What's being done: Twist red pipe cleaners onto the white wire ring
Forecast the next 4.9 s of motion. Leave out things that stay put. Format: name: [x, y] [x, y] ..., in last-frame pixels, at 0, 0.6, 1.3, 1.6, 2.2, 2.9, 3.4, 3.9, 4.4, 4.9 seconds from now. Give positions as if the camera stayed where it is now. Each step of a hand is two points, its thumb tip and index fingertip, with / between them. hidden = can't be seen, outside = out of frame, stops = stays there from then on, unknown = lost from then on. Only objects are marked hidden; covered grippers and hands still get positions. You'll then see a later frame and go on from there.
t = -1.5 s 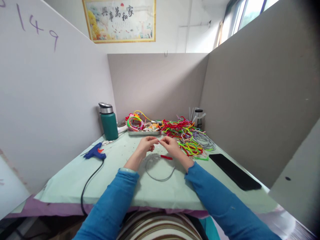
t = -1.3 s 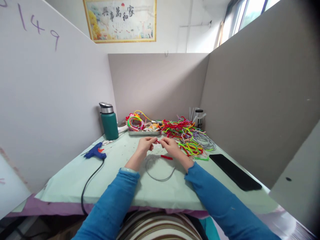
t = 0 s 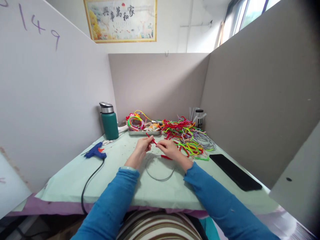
red pipe cleaner: [155, 143] [151, 139] [149, 137] [148, 136] [147, 136] [145, 133] [141, 133] [145, 133] [159, 131] [147, 128]
left hand: [156, 135]/[153, 141] [158, 137]/[156, 143] [157, 136]/[156, 141] [154, 135]/[152, 141] [155, 135]/[154, 141] [158, 138]/[156, 142] [152, 135]/[150, 140] [155, 137]/[153, 141] [152, 142]/[152, 141] [158, 140]/[156, 143]
right hand: [158, 145]/[158, 149] [160, 142]/[158, 145] [158, 145]/[157, 148] [160, 142]/[159, 147] [159, 143]/[159, 148] [160, 143]/[158, 148] [162, 139]/[162, 146] [157, 149]/[158, 152] [163, 142]/[162, 145] [159, 146]/[158, 150]

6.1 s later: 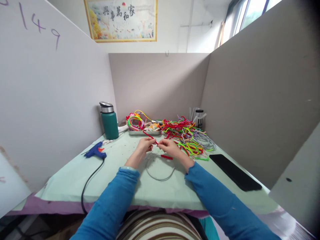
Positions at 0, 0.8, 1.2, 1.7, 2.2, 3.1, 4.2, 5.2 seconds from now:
red pipe cleaner: [145, 132] [161, 131] [154, 130] [158, 128] [159, 129] stops
left hand: [157, 139]/[154, 142] [158, 155]/[158, 154] [158, 152]/[160, 152] [162, 150]/[159, 150] [163, 149]/[159, 150] [161, 153]/[159, 152] [162, 150]/[158, 151] [162, 149]/[158, 150]

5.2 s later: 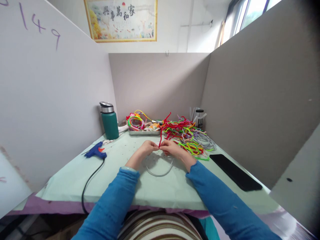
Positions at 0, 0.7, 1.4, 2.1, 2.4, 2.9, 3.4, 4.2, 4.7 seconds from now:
red pipe cleaner: [162, 129] [162, 128] [165, 134] [164, 136] [166, 139] [166, 140] [168, 138] [169, 149] [150, 163]
white wire ring with red-wrapped section: [159, 162] [159, 162] [160, 162] [162, 160] [162, 158] [161, 153] [158, 149] stops
left hand: [162, 149]/[158, 150] [161, 150]/[158, 151] [161, 148]/[160, 150] [162, 145]/[163, 142] [162, 144]/[164, 143] [160, 139]/[159, 139] [159, 139]/[156, 141] stops
right hand: [160, 149]/[160, 148] [161, 150]/[160, 149] [161, 142]/[165, 146] [162, 145]/[164, 147] [163, 141]/[163, 141] [161, 142]/[162, 143] [160, 141]/[160, 142] [160, 144]/[155, 140] [166, 137]/[165, 131]

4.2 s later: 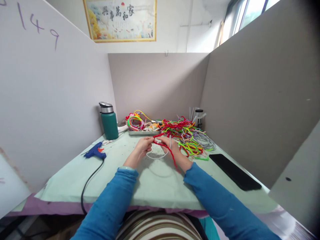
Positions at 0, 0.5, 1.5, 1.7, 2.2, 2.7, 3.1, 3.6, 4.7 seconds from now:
red pipe cleaner: [169, 149] [149, 163] [160, 167] [161, 167] [160, 169] [164, 167] [166, 167] [166, 166] [167, 139]
white wire ring with red-wrapped section: [158, 147] [157, 147] [158, 157] stops
left hand: [156, 138]/[155, 140] [156, 139]/[154, 140] [158, 147]/[158, 146] [159, 148]/[158, 146] [159, 146]/[158, 147] [157, 146]/[158, 146] [157, 146]/[159, 145] [157, 144]/[159, 146] [161, 145]/[162, 146]
right hand: [160, 144]/[155, 140] [166, 137]/[165, 131] [160, 145]/[158, 144] [158, 144]/[159, 145] [160, 146]/[159, 146] [160, 145]/[159, 146] [161, 145]/[159, 146] [160, 145]/[159, 146] [163, 142]/[164, 145]

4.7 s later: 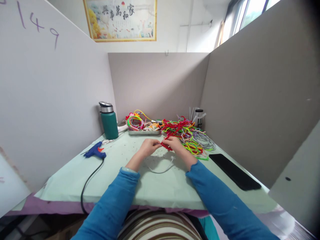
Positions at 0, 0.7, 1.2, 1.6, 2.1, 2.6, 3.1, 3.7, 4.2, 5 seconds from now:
red pipe cleaner: [167, 139] [166, 143] [165, 146] [163, 149] [162, 150] [162, 152] [164, 153] [166, 154] [173, 157] [165, 139]
right hand: [163, 142]/[164, 145] [162, 142]/[162, 146] [162, 141]/[162, 145] [161, 141]/[162, 145] [160, 141]/[163, 146] [160, 141]/[161, 146] [160, 144]/[161, 145] [160, 145]/[160, 146] [160, 148]/[160, 148] [159, 148]/[158, 149]

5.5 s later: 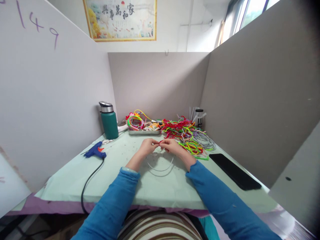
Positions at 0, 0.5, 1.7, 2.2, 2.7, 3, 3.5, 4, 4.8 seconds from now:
red pipe cleaner: [162, 141] [161, 142] [160, 147] [162, 153] [163, 153] [164, 153] [169, 151] [169, 154] [170, 148]
right hand: [160, 145]/[160, 147] [161, 144]/[160, 146] [160, 143]/[160, 143] [160, 144]/[158, 143] [161, 144]/[159, 144] [160, 144]/[159, 144] [161, 144]/[159, 145] [158, 144]/[161, 148] [162, 137]/[160, 148]

